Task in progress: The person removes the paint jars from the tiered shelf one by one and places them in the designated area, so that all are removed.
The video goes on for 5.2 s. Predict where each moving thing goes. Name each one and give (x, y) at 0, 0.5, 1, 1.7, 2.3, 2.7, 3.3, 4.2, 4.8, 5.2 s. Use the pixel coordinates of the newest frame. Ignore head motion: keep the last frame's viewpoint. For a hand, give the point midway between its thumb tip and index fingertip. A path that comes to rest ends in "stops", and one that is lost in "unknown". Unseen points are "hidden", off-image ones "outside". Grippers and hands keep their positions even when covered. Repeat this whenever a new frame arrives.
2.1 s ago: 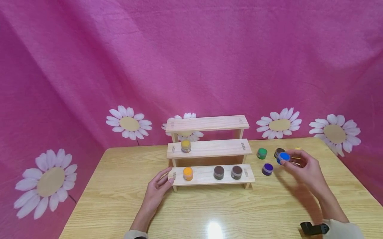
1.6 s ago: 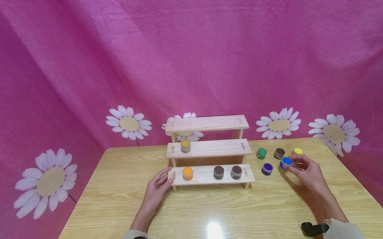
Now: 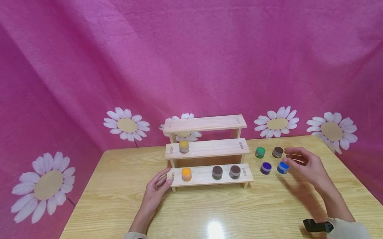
mustard yellow paint jar: (184, 146) (184, 146) (184, 146) (184, 146) (184, 146) (184, 147) (184, 147) (209, 149) (237, 153) (257, 156)
right hand: (283, 153) (266, 151) (239, 148) (205, 145) (190, 145) (186, 144) (186, 144) (210, 148) (237, 151) (257, 153)

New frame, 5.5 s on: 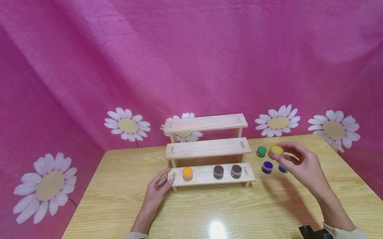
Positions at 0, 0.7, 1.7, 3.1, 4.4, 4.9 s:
mustard yellow paint jar: (276, 152) (303, 153) (303, 164) stops
right hand: (275, 150) (300, 150) (301, 160) (292, 152) (242, 165) (237, 167)

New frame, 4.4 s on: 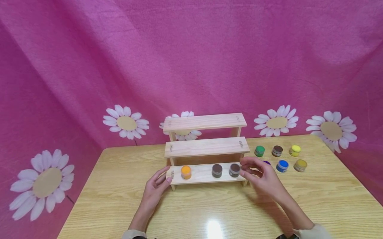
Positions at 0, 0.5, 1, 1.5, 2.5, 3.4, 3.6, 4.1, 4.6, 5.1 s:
dark brown paint jar: (235, 170) (235, 170) (237, 171) (249, 173) (268, 182) (273, 185) stops
right hand: (240, 164) (235, 166) (237, 167) (249, 170) (267, 178) (272, 182) (272, 178) (267, 168) (248, 165) (232, 164)

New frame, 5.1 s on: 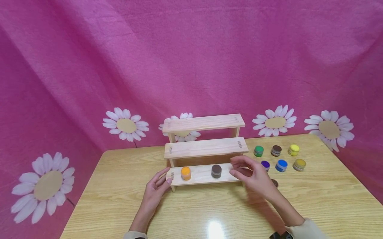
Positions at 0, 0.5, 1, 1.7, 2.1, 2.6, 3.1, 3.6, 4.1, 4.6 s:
dark brown paint jar: (216, 171) (216, 171) (216, 171) (219, 172) (228, 172) (245, 173) (264, 172) (281, 174) (287, 179) (288, 183)
right hand: (232, 164) (221, 167) (218, 168) (221, 169) (229, 169) (246, 170) (264, 170) (280, 171) (286, 176) (287, 179)

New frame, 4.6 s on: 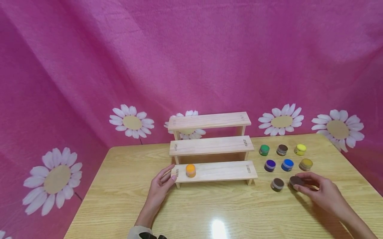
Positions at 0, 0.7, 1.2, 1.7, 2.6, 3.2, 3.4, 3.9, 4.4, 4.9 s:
right hand: (293, 179) (295, 179) (294, 171) (277, 167) (238, 159) (215, 158) (209, 159) (198, 167) (193, 167) (192, 168)

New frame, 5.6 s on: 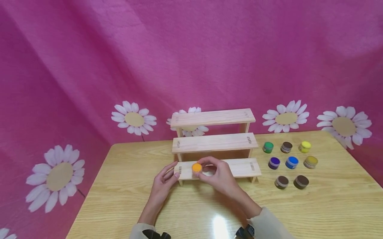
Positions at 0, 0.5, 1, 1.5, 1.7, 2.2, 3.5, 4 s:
orange paint jar: (197, 170) (204, 172) (223, 177) (247, 176) (255, 175) (281, 173) (323, 176) (322, 181)
right hand: (198, 167) (205, 171) (223, 175) (247, 173) (255, 172) (280, 170) (320, 173) (320, 174)

